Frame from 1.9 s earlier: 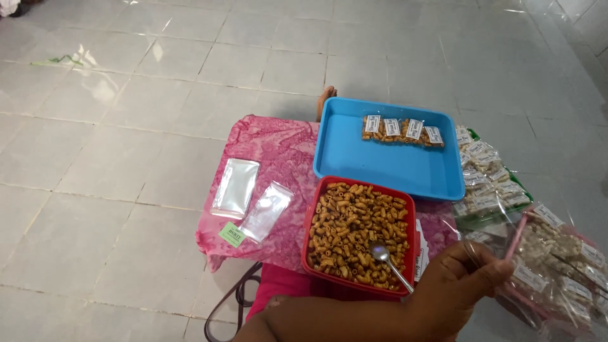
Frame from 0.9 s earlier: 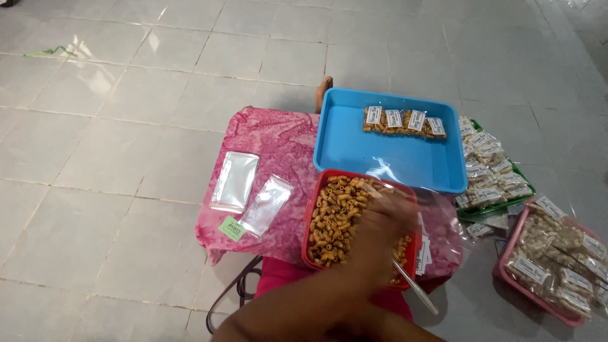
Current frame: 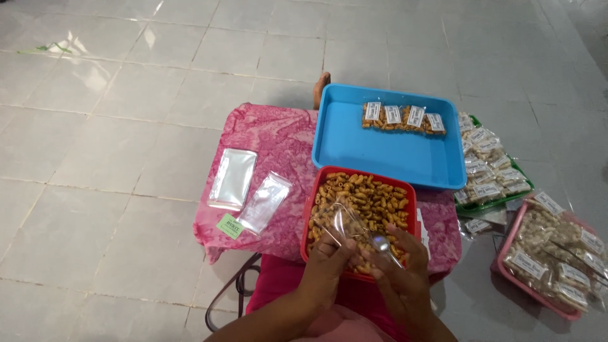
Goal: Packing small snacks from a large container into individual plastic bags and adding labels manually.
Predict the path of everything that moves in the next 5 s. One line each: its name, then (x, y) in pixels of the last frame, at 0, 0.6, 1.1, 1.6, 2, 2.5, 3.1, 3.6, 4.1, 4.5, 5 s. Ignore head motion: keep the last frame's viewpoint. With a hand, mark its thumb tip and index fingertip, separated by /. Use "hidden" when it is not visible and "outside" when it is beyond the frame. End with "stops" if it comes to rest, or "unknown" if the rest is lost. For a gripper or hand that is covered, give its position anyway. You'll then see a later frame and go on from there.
small clear plastic bag: (350, 230) (352, 236) (349, 247) (352, 243) (339, 264) (333, 248) (276, 236) (283, 240) stops
metal spoon: (391, 257) (391, 257) (391, 257) (391, 257) (391, 257) (391, 257) (404, 275) (402, 266) (400, 255) (389, 257) (383, 248)
left hand: (350, 245)/(349, 247) (341, 243)/(347, 232) (339, 245)/(334, 245) (341, 248)/(336, 236) (322, 240)/(335, 210) (315, 227)/(325, 209) (245, 214)/(252, 201) (256, 216)/(265, 206) stops
right hand: (374, 268)/(365, 253) (377, 266)/(377, 245) (367, 268)/(371, 247) (362, 274)/(366, 243) (354, 286)/(338, 271) (350, 282)/(350, 254) (423, 320)/(425, 291) (446, 326)/(440, 314) (453, 291)/(452, 285) (420, 292)/(423, 284) (404, 273)/(397, 266)

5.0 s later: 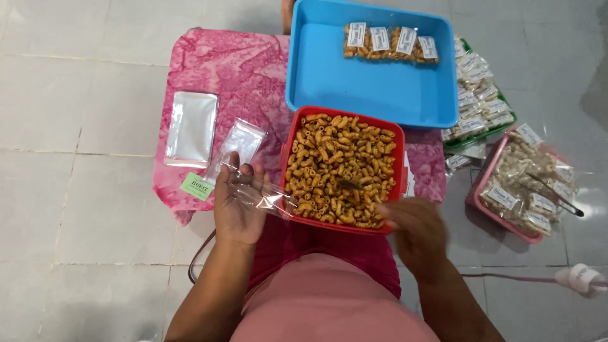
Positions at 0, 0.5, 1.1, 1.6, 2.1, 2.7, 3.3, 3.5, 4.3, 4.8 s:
small clear plastic bag: (256, 193) (250, 192) (256, 186) (289, 158) (304, 143) (316, 146) (326, 152) (297, 145) (279, 150) (292, 148)
metal spoon: (369, 195) (385, 179) (390, 167) (398, 164) (400, 142) (366, 159) (378, 183) (401, 164) (383, 167) (417, 149)
left hand: (221, 165)/(233, 154) (217, 165)/(229, 155) (218, 163)/(230, 150) (250, 133)/(263, 123) (264, 126)/(270, 115) (284, 135)/(296, 123) (303, 137)/(318, 129) (273, 132)/(290, 124) (258, 140)/(271, 128) (271, 138)/(283, 123)
right hand: (389, 219)/(382, 212) (428, 198)/(413, 197) (427, 150)/(411, 147) (448, 148)/(437, 141) (449, 123)/(439, 117) (390, 181)/(384, 171) (399, 214)/(399, 207) (480, 215)/(480, 195) (414, 147)/(402, 144) (470, 131)/(460, 122)

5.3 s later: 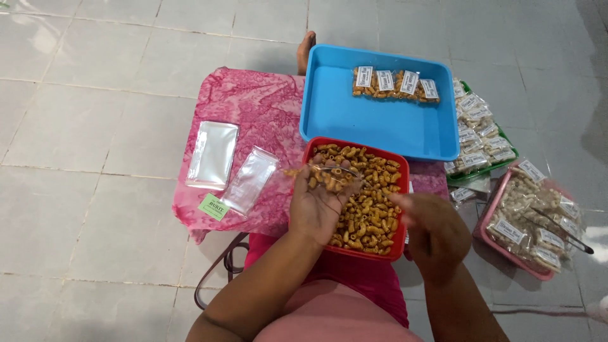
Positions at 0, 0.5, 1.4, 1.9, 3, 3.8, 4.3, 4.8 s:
small clear plastic bag: (325, 177) (326, 178) (296, 179) (283, 179) (325, 179) (334, 188) (331, 183) (334, 181)
metal spoon: (375, 187) (381, 215) (416, 201) (386, 195) (398, 187) (392, 209) (407, 197) (391, 242)
left hand: (304, 166)/(317, 158) (308, 165)/(327, 162) (279, 167)/(298, 158) (265, 168)/(283, 157) (305, 169)/(323, 161) (318, 172)/(336, 170) (309, 168)/(335, 163) (313, 169)/(338, 163)
right hand: (406, 211)/(401, 205) (410, 266)/(409, 254) (447, 208)/(444, 198) (415, 182)/(405, 174) (438, 180)/(439, 171) (426, 260)/(428, 246) (502, 273)/(502, 259) (389, 304)/(385, 262)

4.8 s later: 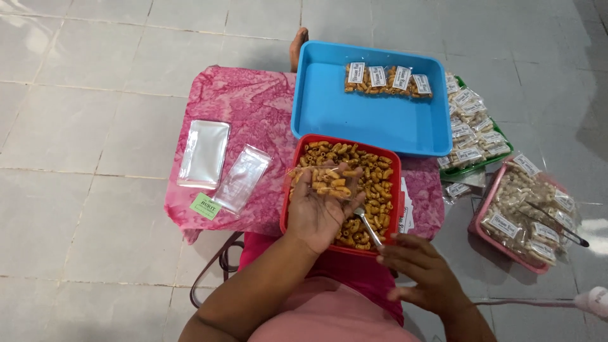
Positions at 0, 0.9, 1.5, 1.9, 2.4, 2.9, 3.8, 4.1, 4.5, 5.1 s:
small clear plastic bag: (326, 181) (371, 162) (366, 181) (360, 188) (356, 172) (350, 172) (354, 167) (359, 172) (354, 173) (349, 178)
left hand: (305, 169)/(330, 162) (322, 196)/(308, 158) (358, 224)/(367, 189) (349, 218)/(356, 185) (348, 187)/(348, 169) (350, 194)/(344, 179) (352, 199)/(345, 182) (352, 191)/(345, 169) (352, 188)/(344, 169) (343, 174)/(343, 167)
right hand: (384, 302)/(379, 260) (389, 160)/(389, 155) (361, 158)/(362, 119) (363, 169)/(355, 124) (360, 187)/(358, 163) (358, 191)/(355, 177) (362, 185)/(359, 174) (360, 190)/(358, 174) (362, 184)/(360, 170) (361, 174)/(361, 151)

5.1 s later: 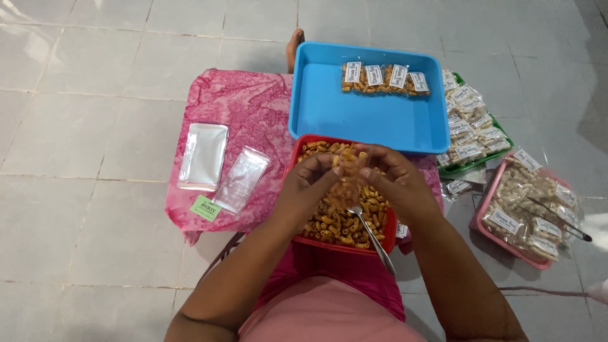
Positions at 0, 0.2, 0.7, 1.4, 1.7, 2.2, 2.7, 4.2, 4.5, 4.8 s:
small clear plastic bag: (348, 175) (348, 178) (350, 176) (351, 172) (359, 165) (361, 168) (361, 168) (344, 173) (352, 177) (352, 179)
left hand: (341, 171)/(341, 164) (341, 169)/(338, 149) (336, 158)/(344, 150) (357, 189)/(354, 156) (351, 189)/(346, 166) (351, 187)/(347, 175) (347, 195)/(341, 179) (355, 171)/(341, 169) (355, 178)/(349, 167) (347, 168)/(351, 163)
right hand: (359, 171)/(359, 148) (365, 167)/(362, 157) (372, 167)/(368, 158) (376, 154)/(372, 151) (395, 139)/(394, 137) (394, 140)/(391, 142) (397, 139)/(395, 140) (351, 196)/(353, 182) (356, 182)/(353, 172) (365, 172)/(362, 159)

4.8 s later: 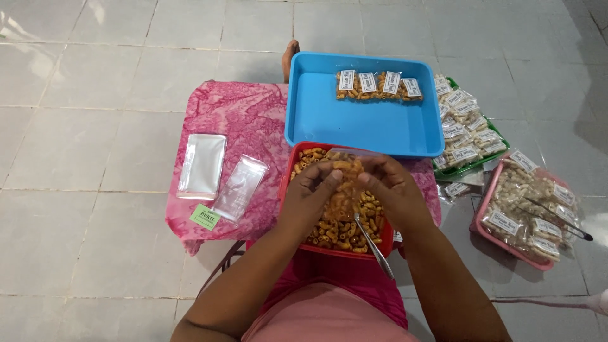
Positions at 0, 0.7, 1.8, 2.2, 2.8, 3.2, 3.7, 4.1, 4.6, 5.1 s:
small clear plastic bag: (346, 182) (345, 188) (347, 191) (348, 191) (346, 186) (347, 188) (346, 187) (344, 187) (345, 196) (348, 192)
left hand: (340, 172)/(344, 167) (343, 171)/(347, 169) (345, 185)/(344, 176) (344, 185)/(341, 178) (340, 179)/(337, 173) (348, 180)/(343, 173) (340, 178)/(333, 175) (339, 177)/(333, 173) (348, 180)/(341, 176) (354, 193)/(346, 181)
right hand: (359, 176)/(355, 163) (353, 174)/(348, 166) (350, 180)/(348, 160) (356, 184)/(353, 167) (354, 198)/(351, 187) (340, 212)/(341, 179) (340, 224)/(340, 182) (362, 187)/(354, 169) (351, 197)/(352, 176) (357, 189)/(356, 173)

